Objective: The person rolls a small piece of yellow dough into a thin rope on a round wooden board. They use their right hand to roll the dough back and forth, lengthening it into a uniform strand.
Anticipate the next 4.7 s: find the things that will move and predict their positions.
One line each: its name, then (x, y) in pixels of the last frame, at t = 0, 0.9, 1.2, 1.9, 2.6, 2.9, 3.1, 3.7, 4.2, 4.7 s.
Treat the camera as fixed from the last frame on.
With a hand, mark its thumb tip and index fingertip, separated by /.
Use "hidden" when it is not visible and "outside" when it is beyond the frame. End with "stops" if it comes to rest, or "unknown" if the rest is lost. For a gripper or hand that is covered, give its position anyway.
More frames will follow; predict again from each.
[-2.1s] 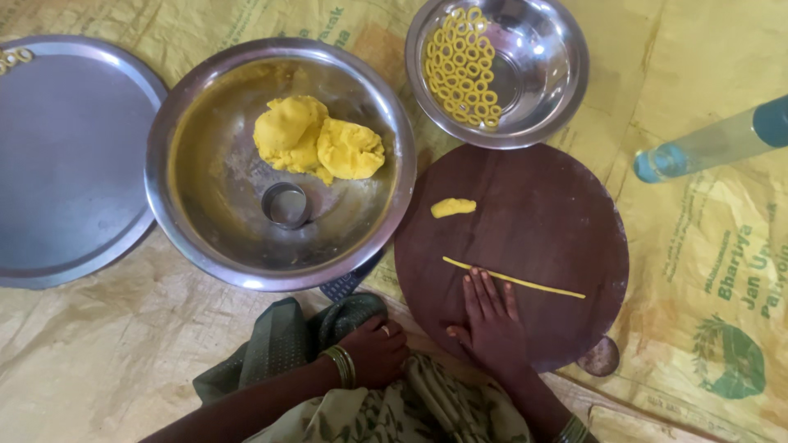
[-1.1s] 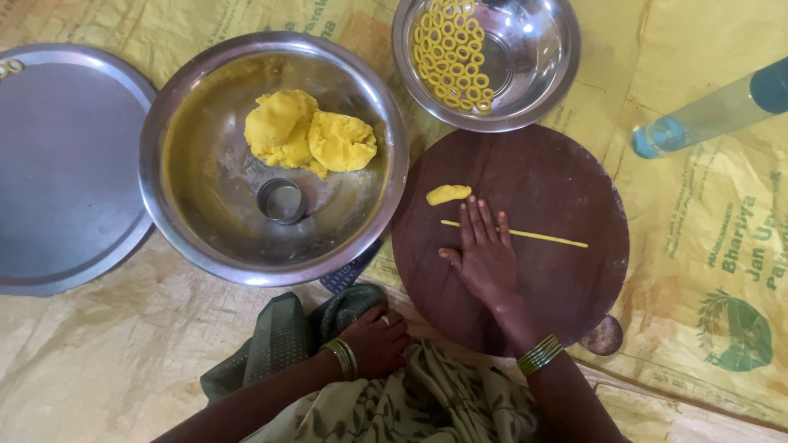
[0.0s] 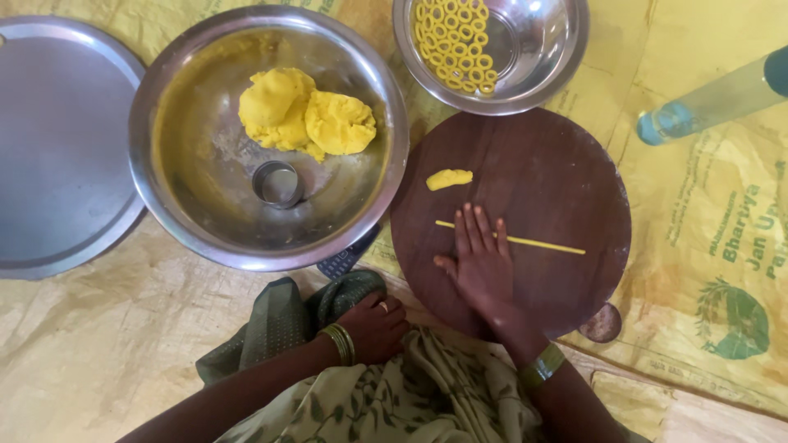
thin yellow dough rope: (511, 239) (502, 250) (502, 253) (512, 259) (510, 262) (518, 232) (520, 236) (520, 230) (514, 266) (514, 266)
right hand: (434, 259)/(460, 213) (428, 286)/(452, 233) (491, 259)/(523, 217) (458, 304)/(488, 256) (461, 307)/(492, 260) (479, 242)/(513, 204) (484, 254)/(517, 213) (486, 249)/(520, 208) (549, 287)/(589, 255) (493, 313)/(533, 274)

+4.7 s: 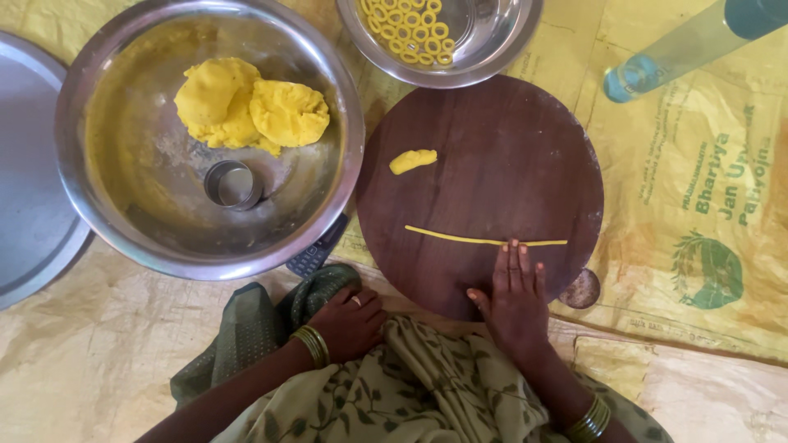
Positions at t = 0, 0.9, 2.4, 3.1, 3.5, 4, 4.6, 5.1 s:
thin yellow dough rope: (486, 241) (484, 237) (487, 247) (481, 236) (483, 219) (486, 199) (486, 213) (480, 243)
right hand: (469, 291)/(506, 247) (480, 281)/(507, 233) (480, 301)/(502, 250) (470, 276)/(490, 225) (536, 262)/(588, 219) (493, 223)/(523, 179) (501, 238)/(528, 193) (544, 283)/(579, 239)

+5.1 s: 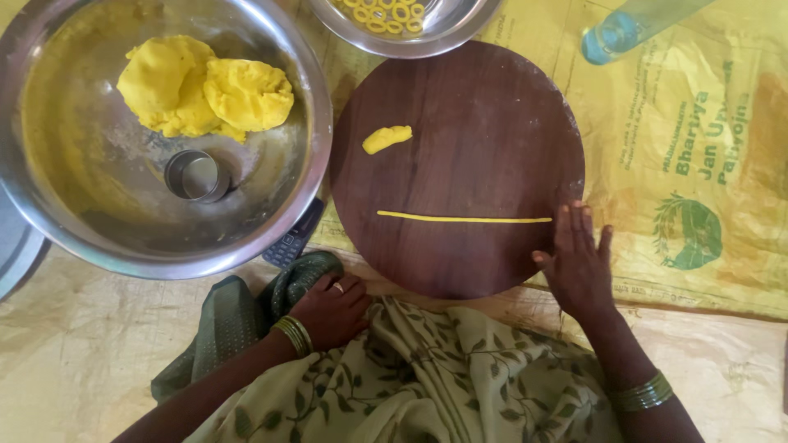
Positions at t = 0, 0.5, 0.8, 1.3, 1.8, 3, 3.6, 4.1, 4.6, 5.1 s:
thin yellow dough rope: (464, 219) (466, 189) (466, 219) (468, 188) (471, 182) (472, 165) (472, 191) (470, 182) (469, 204) (472, 184)
right hand: (530, 254)/(562, 208) (494, 213)/(518, 166) (488, 273)/(508, 222) (498, 226)/(522, 180) (506, 215)/(533, 171) (518, 205)/(544, 158) (540, 250)/(570, 206) (518, 209)/(546, 166) (558, 244)/(596, 207) (534, 218)/(566, 179)

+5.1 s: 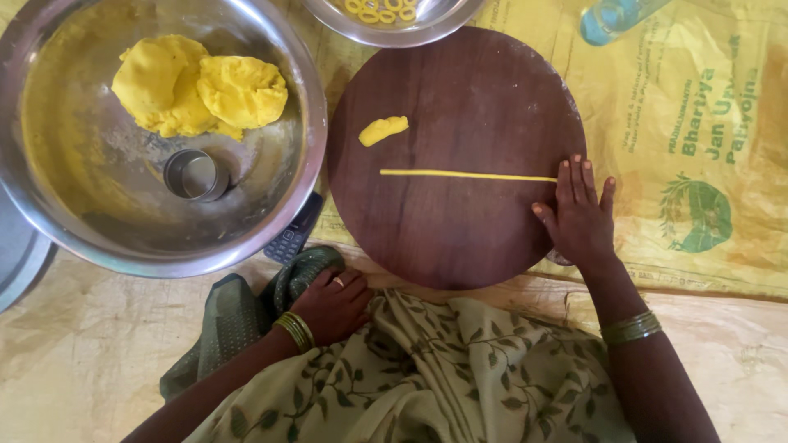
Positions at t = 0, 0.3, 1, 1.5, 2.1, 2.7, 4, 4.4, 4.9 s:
thin yellow dough rope: (472, 175) (469, 199) (469, 173) (470, 173) (471, 175) (468, 194) (459, 207) (450, 184) (450, 179)
right hand: (535, 206)/(568, 165) (529, 241)/(559, 199) (570, 212)/(617, 182) (539, 209)/(572, 175) (421, 229)/(439, 174) (415, 259)/(423, 201) (401, 268)/(398, 209) (382, 251)/(381, 188) (364, 232)/(366, 169)

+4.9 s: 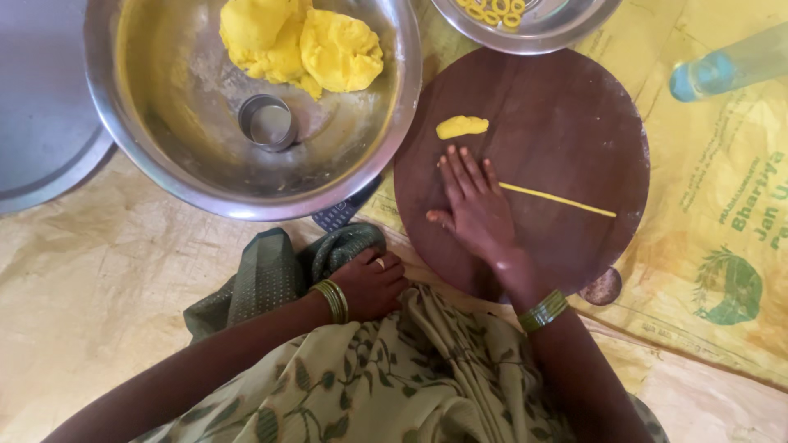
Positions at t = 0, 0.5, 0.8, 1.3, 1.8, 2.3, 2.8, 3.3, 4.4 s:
thin yellow dough rope: (526, 191) (527, 191) (525, 202) (522, 216) (526, 206) (521, 207) (513, 227) (508, 234) (521, 198)
right hand: (424, 217)/(444, 157) (418, 213)/(438, 157) (471, 197)/(505, 141) (472, 254)/(483, 195) (477, 226)/(488, 169) (481, 220)/(484, 168) (470, 265)/(465, 211) (459, 282)/(446, 224) (493, 247)/(493, 187)

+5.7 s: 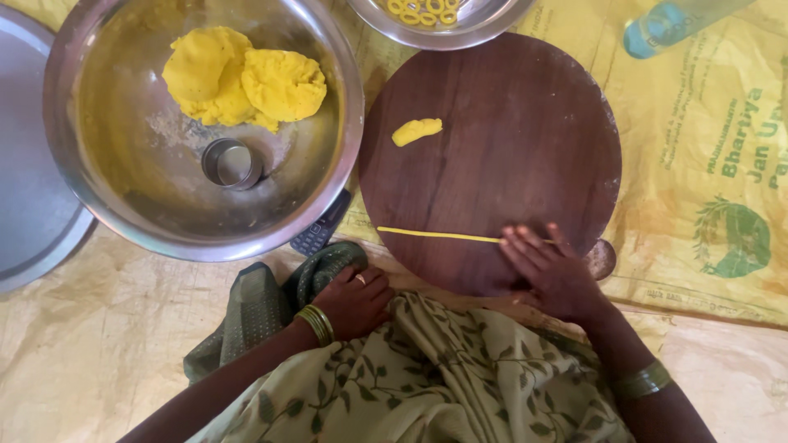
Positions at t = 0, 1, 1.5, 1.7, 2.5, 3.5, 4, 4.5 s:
thin yellow dough rope: (472, 237) (472, 193) stops
small round brown support block: (597, 260) (597, 260) (585, 259) (588, 261) (601, 244) (589, 255) stops
left hand: (388, 317)/(387, 292) (383, 314)/(385, 291) (374, 311)/(378, 288) stops
right hand: (508, 296)/(509, 235) (564, 232)/(606, 180) (573, 282)/(593, 235) (569, 273)/(590, 235) (618, 263)/(639, 234) (588, 266)/(580, 259) (577, 261)/(583, 256) (583, 260)/(587, 247)

